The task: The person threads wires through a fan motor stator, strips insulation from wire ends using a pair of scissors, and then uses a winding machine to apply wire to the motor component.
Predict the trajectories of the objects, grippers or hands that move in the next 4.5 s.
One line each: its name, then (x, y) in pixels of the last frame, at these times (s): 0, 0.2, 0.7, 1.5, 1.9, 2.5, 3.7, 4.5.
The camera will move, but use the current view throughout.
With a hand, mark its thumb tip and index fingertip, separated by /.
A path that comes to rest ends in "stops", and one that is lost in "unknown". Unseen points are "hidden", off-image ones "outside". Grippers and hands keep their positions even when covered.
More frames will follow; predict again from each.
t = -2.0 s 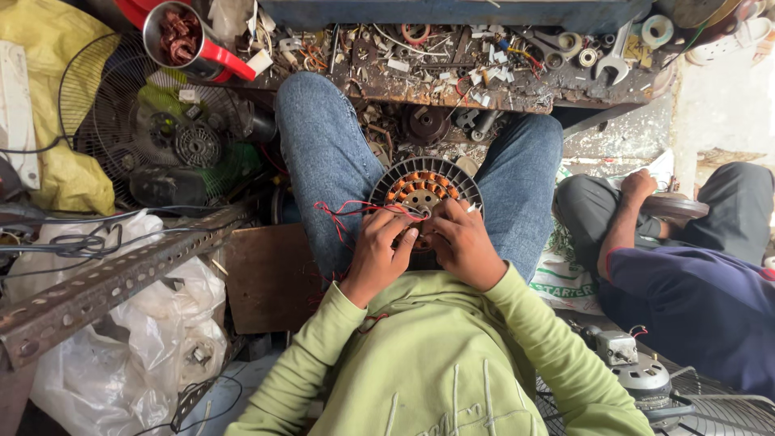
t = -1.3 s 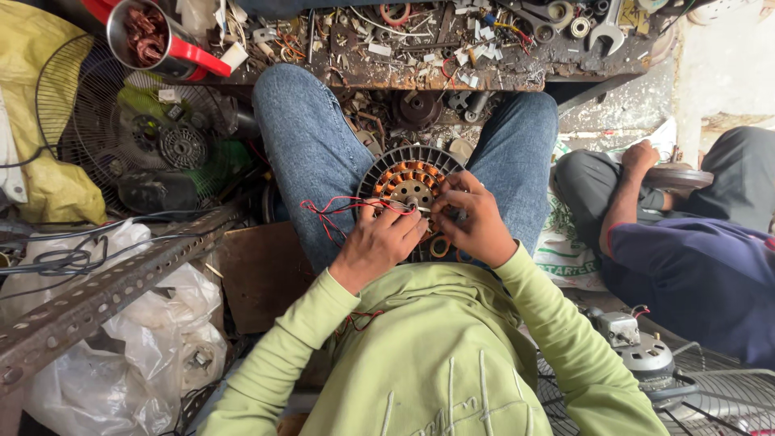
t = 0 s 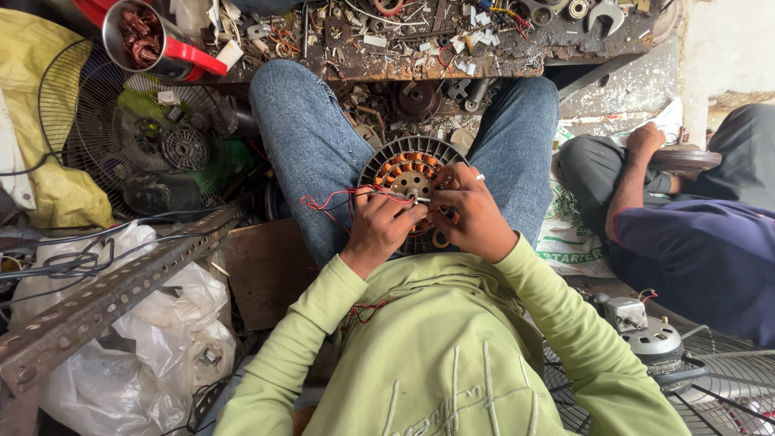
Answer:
bundle of red and black lead wires: (339, 203) (339, 204) (337, 213) (347, 291) (332, 208) (347, 283) (341, 207) (341, 206)
left hand: (416, 216)/(422, 209) (421, 213)/(418, 207) (424, 233)/(421, 233) (413, 189)/(401, 182) (400, 218)/(390, 215) (402, 207)/(392, 206) (410, 221)/(415, 211) (417, 213)/(429, 199)

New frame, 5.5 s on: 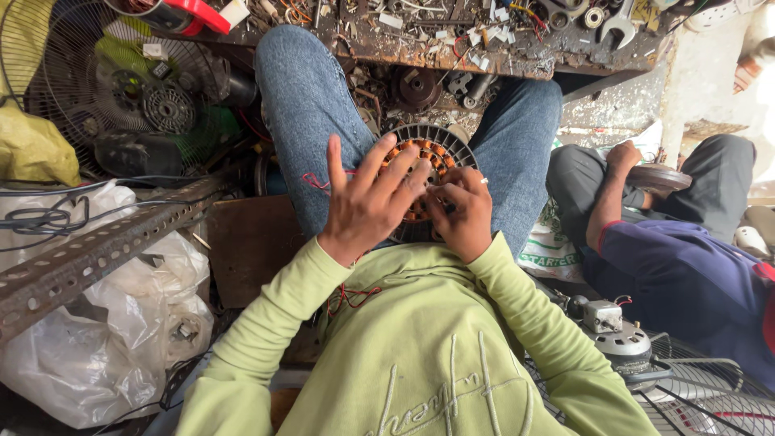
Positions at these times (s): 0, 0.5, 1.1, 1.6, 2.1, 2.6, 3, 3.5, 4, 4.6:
bundle of red and black lead wires: (325, 185) (336, 185) (335, 185) (333, 185) (330, 187) (328, 187) (329, 186) (330, 186) (330, 188) (328, 255)
left hand: (412, 185)/(424, 164) (415, 196)/(401, 200) (418, 199)/(412, 194) (417, 198)/(411, 194) (419, 197)/(407, 202) (416, 197)/(410, 196) (416, 198)/(410, 195) (417, 197)/(408, 201) (421, 209)/(416, 207) (371, 185)/(368, 189)

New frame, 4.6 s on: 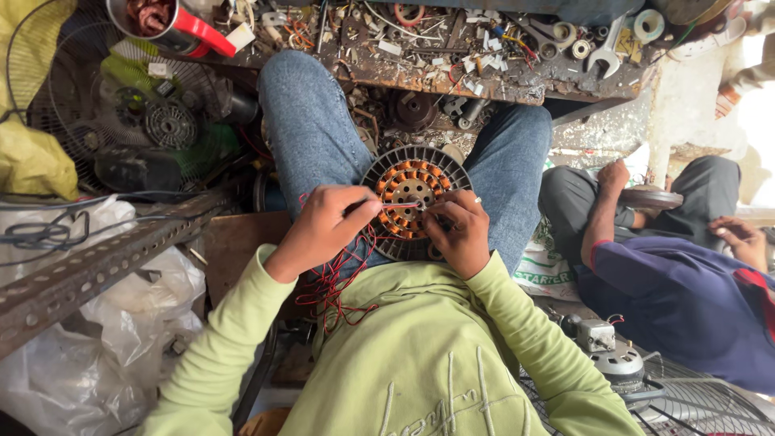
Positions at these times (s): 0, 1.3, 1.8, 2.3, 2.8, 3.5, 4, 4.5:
orange-handled scissors: (438, 243) (482, 226) (396, 277) (382, 259) (388, 262) (428, 227) (451, 207) (460, 207)
bundle of red and black lead wires: (333, 272) (276, 207) (280, 213) (307, 217) (312, 217) (323, 227) hidden hidden
left hand: (375, 204)/(373, 207) (352, 224)/(353, 227) (354, 226)/(355, 233) (363, 225)/(363, 233) (364, 229)/(366, 236) (375, 280)/(375, 271) unknown
right hand: (426, 217)/(430, 209) (465, 245)/(476, 223) (395, 310)/(388, 281) (381, 289)/(382, 277) (385, 292)/(388, 284) (459, 247)/(480, 234) (441, 237)/(451, 203) (449, 238)/(457, 212)

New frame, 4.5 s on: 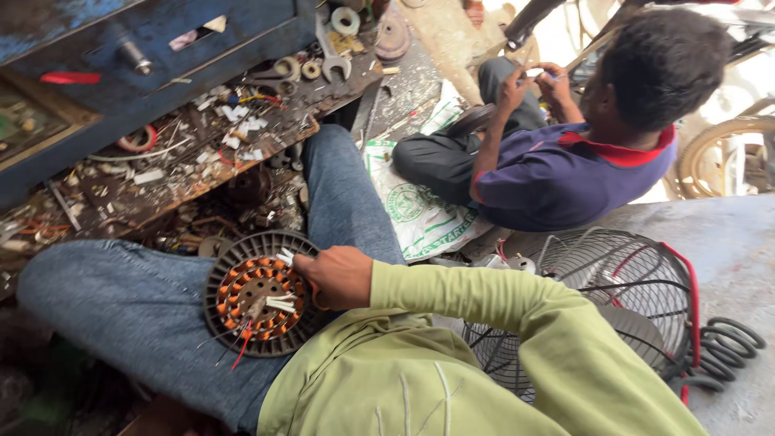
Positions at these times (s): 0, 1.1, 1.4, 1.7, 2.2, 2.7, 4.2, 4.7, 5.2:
orange-handled scissors: (305, 269) (275, 304) (262, 318) (264, 310) (266, 313) (253, 339) (285, 305) (282, 344) (267, 327)
left hand: (221, 409)/(207, 406) (239, 309)/(247, 302) (239, 314)/(243, 305) (250, 307)/(263, 305) (243, 307)/(250, 308) (250, 301)/(251, 300) (259, 303)/(223, 296) (243, 328)/(235, 324) (240, 325)/(242, 319)
right hand: (321, 295)/(310, 271) (324, 303)/(286, 274) (311, 312)/(274, 285) (312, 294)/(280, 279) (323, 306)/(291, 277) (309, 325)/(281, 308) (338, 307)/(307, 278) (341, 331)/(301, 307) (317, 320)/(284, 298)

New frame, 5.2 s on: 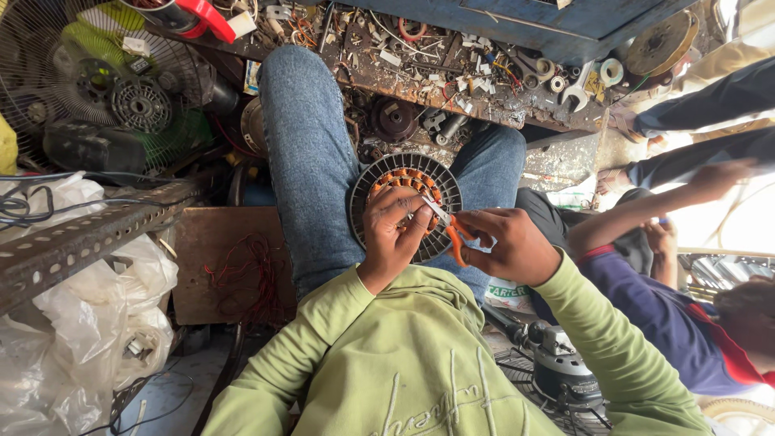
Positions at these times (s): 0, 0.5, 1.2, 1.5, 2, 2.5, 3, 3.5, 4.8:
left hand: (428, 205)/(428, 202) (430, 206)/(433, 202) (437, 207)/(429, 192) (440, 208)/(431, 194) (440, 208)/(429, 200) (441, 209)/(428, 203) (441, 207)/(426, 201) (430, 203)/(433, 199) (374, 204)/(372, 202)
right hand: (461, 254)/(453, 217) (465, 250)/(459, 218) (463, 206)/(461, 195) (457, 208)/(460, 203) (492, 157)/(492, 140) (448, 195)/(459, 198) (460, 188)/(462, 159) (442, 203)/(446, 197) (416, 229)/(422, 218)

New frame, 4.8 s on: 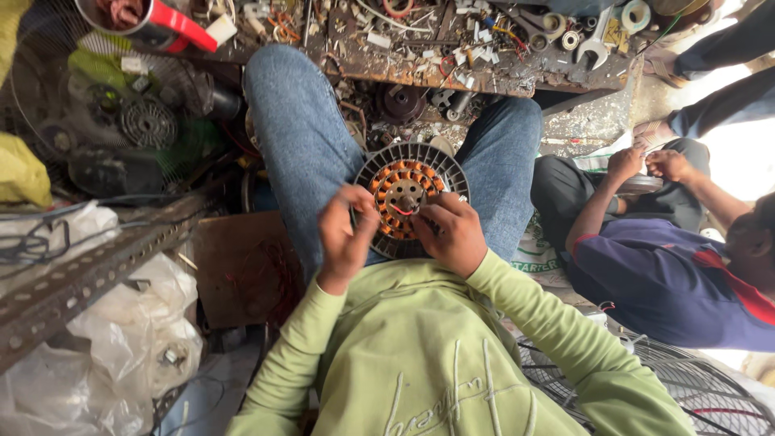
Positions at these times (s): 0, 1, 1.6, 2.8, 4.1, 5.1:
fan motor stator with copper coils in round black housing: (409, 199) (404, 170) (418, 166) (402, 196) stops
orange-handled scissors: (447, 211) (447, 211) (447, 211) (447, 211) (447, 211) (491, 202)
left hand: (365, 203)/(365, 200) (399, 208)/(416, 182) (411, 207)/(416, 176) outside (276, 60)/(278, 74) (314, 111)/(315, 124)
right hand: (415, 221)/(420, 210) (424, 208)/(427, 200) (499, 1)/outside outside (497, 75)/(499, 67) (485, 222)/(491, 185)

